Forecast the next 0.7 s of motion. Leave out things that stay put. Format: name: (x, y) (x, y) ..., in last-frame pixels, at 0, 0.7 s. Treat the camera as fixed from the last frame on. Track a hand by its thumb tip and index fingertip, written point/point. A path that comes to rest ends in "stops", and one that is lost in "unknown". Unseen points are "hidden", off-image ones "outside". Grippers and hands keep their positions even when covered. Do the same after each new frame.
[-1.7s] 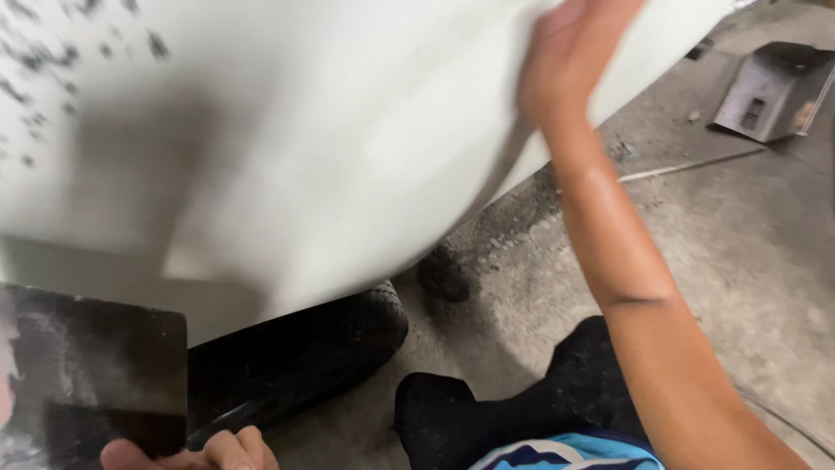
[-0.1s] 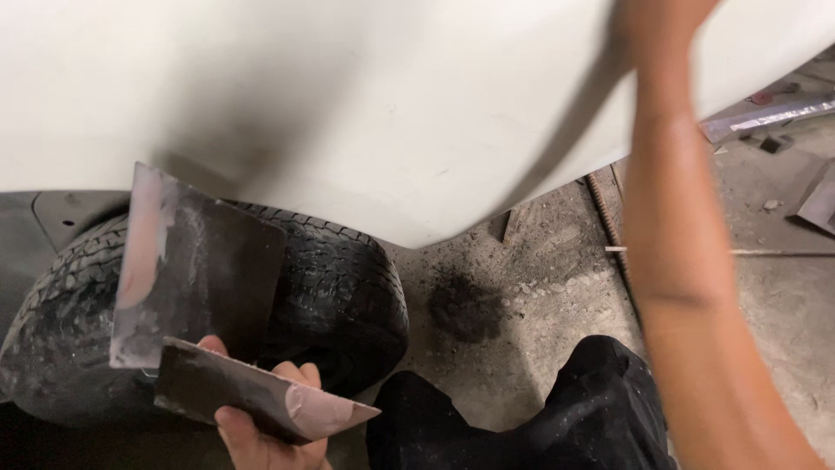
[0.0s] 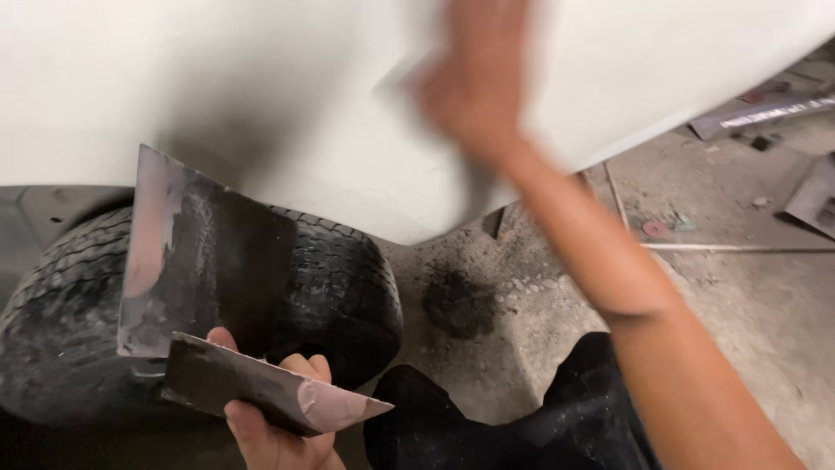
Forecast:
metal putty spreader with a thin pink edge: (203, 261) (704, 244)
metal putty spreader with a blob of pink filler: (265, 386) (502, 287)
left hand: (227, 401)/(226, 330) (484, 289)/(505, 283)

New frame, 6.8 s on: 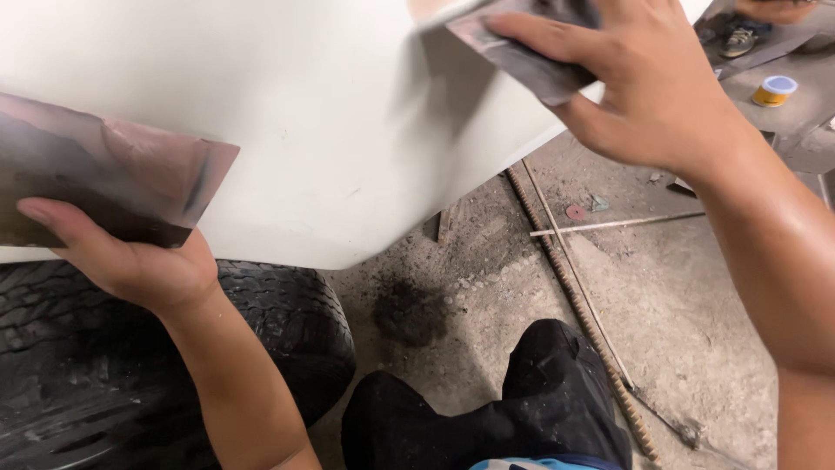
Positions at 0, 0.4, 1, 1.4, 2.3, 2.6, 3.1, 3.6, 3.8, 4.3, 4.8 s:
metal putty spreader with a thin pink edge: (528, 46) (604, 182) (585, 246) (534, 176) (349, 241) (395, 238) (713, 224) (752, 175) (598, 212) (516, 185) (530, 180)
metal putty spreader with a blob of pink filler: (104, 176) (79, 188) (144, 206) (260, 193) (371, 314) (394, 339) (530, 227) outside outside outside outside
left hand: (49, 218)/(31, 144) (33, 225)/outside (143, 211)/(111, 220) (241, 218)/(198, 148) (356, 315)/(350, 271) (383, 322)/(379, 294) (517, 227)/(520, 228) outside unknown
right hand: (560, 82)/(514, 31) (611, 212)/(600, 174) (581, 265)/(579, 235) (527, 193)/(535, 165) (511, 129)/(527, 119) (465, 261)/(426, 243) (704, 252)/(710, 212) (779, 236)/(758, 141) (609, 204)/(578, 210) (542, 178)/(504, 191) (546, 181)/(514, 179)

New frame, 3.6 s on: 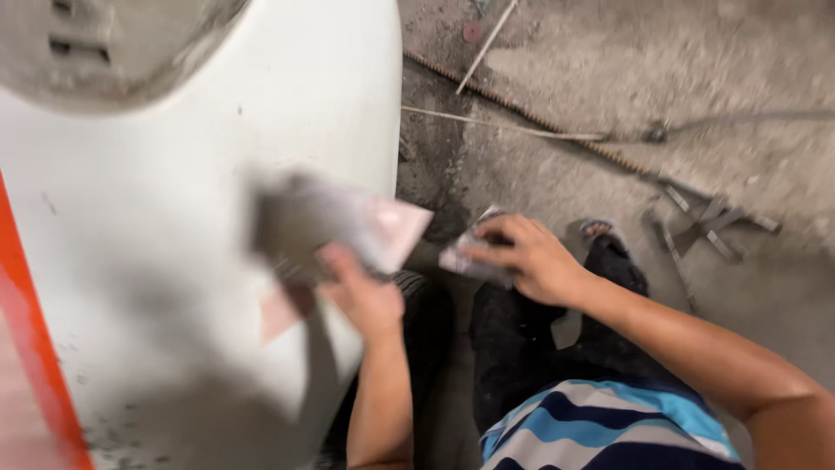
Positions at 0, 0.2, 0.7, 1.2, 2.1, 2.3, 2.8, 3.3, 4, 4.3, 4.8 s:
metal putty spreader with a thin pink edge: (480, 248) (460, 197) (412, 181) (415, 177) (408, 164) (407, 164) (441, 177) (602, 175) (638, 165) (542, 203) (433, 179)
metal putty spreader with a blob of pink filler: (337, 228) (235, 283) (299, 221) (305, 200) (303, 190) (300, 189) (303, 177) (531, 151) (577, 213) (388, 155) (353, 181)
left hand: (333, 246)/(337, 236) (231, 317)/(204, 261) (292, 230)/(311, 217) (286, 204)/(323, 195) (282, 196)/(314, 186) (281, 198)/(315, 187) (291, 182)/(313, 175) (511, 147)/(535, 148) (557, 171)/(580, 175) (367, 157)/(397, 152) (328, 167)/(350, 144)
right hand: (508, 260)/(470, 239) (459, 200)/(451, 195) (419, 171)/(410, 180) (423, 171)/(407, 182) (420, 163)/(407, 171) (414, 161)/(404, 169) (446, 169)/(436, 173) (584, 215)/(581, 171) (652, 151)/(643, 126) (545, 194)/(538, 176) (441, 174)/(429, 176)

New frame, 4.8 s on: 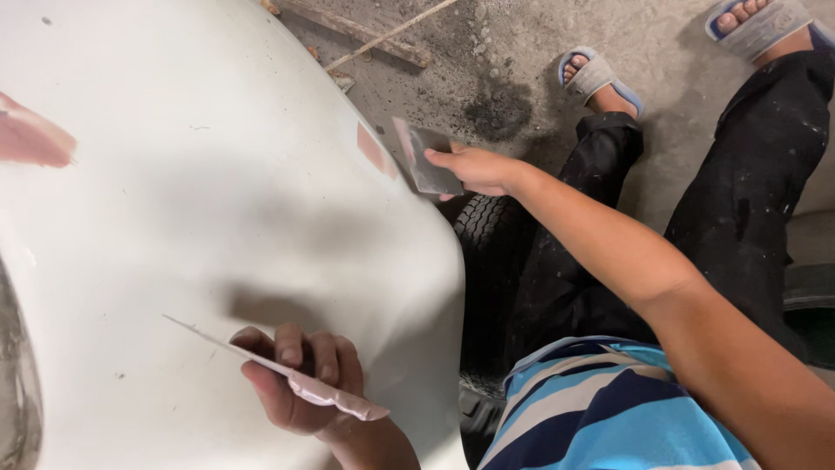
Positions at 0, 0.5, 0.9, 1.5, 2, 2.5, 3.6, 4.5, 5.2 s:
metal putty spreader with a thin pink edge: (428, 158) (385, 142) (381, 143) (432, 149) (384, 143) (414, 153) (376, 145) (463, 141) outside
metal putty spreader with a blob of pink filler: (278, 368) (294, 329) (299, 321) (297, 315) (299, 321) (296, 325) (311, 332) (289, 383) outside
left hand: (246, 369)/(245, 342) (261, 334)/(265, 297) (267, 322)/(271, 285) (264, 323)/(272, 289) (265, 325)/(269, 290) (263, 323)/(265, 291) (274, 328)/(276, 296) (258, 401)/(273, 367) outside/(176, 461)
right hand: (431, 153)/(424, 149) (389, 143)/(392, 140) (383, 147)/(379, 135) (428, 144)/(428, 152) (387, 145)/(385, 140) (404, 148)/(409, 148) (376, 168)/(367, 146) (458, 154)/(451, 117) outside

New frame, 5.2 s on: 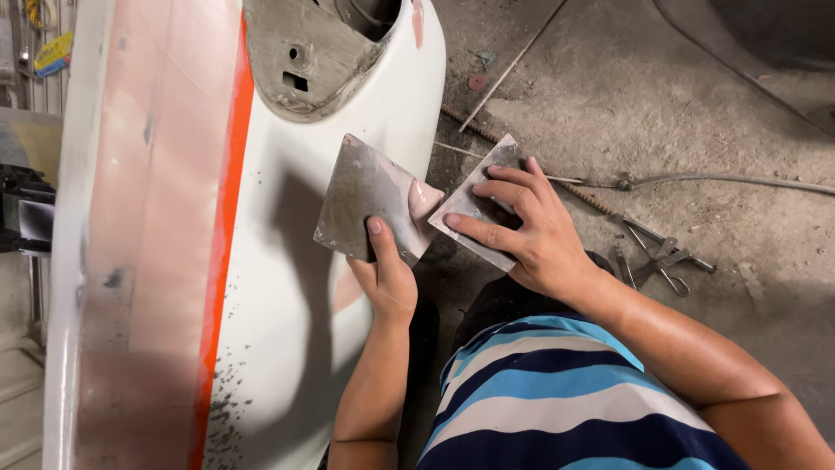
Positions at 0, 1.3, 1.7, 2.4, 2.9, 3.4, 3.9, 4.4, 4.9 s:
metal putty spreader with a thin pink edge: (492, 205) (448, 0) (443, 4) (425, 76) (467, 98) (429, 18) (432, 12) (424, 39) (419, 56)
metal putty spreader with a blob of pink filler: (374, 206) (297, 97) (298, 101) (318, 111) (386, 70) (319, 122) (310, 134) (302, 152) (307, 158)
left hand: (373, 223)/(365, 196) (272, 103)/(302, 86) (269, 105)/(299, 88) (311, 112)/(287, 94) (383, 75)/(354, 67) (328, 128)/(298, 107) (314, 144)/(296, 122) (318, 158)/(289, 142) (346, 170)/(300, 159)
right hand: (494, 243)/(452, 223) (462, 30)/outside (459, 27)/outside (433, 110)/(416, 49) (484, 133)/(450, 109) (433, 57)/(419, 49) (430, 54)/(422, 35) (414, 83)/(413, 60) (409, 94)/(404, 71)

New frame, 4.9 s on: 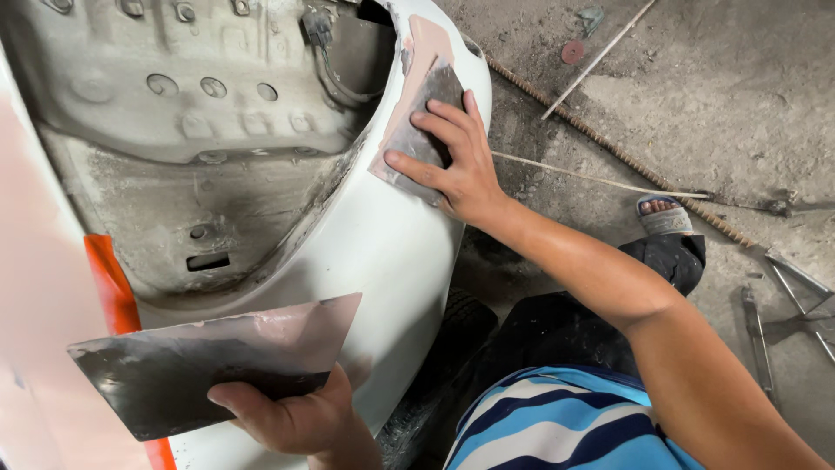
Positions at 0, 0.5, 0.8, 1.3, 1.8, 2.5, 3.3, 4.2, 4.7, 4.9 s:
metal putty spreader with a thin pink edge: (423, 133) (456, 238) (429, 221) (459, 32) (445, 17) (440, 76) (481, 44) (424, 125) (382, 242) (466, 204)
metal putty spreader with a blob of pink filler: (215, 363) (321, 276) (199, 325) (186, 331) (181, 306) (181, 335) (189, 374) (186, 348) (171, 384) (196, 371)
left hand: (280, 353)/(199, 376) (326, 304)/(311, 256) (208, 349)/(191, 298) (178, 366)/(152, 305) (167, 342)/(138, 283) (164, 374)/(150, 310) (167, 415)/(149, 343) (169, 388)/(150, 314) (154, 424)/(139, 342) (183, 407)/(167, 324)
right hand: (413, 178)/(395, 165) (448, 278)/(417, 264) (470, 247)/(413, 215) (482, 55)/(430, 17) (475, 40)/(424, 14) (452, 109)/(419, 49) (492, 68)/(453, 24) (438, 171)/(410, 97) (403, 281)/(364, 219) (477, 238)/(450, 186)

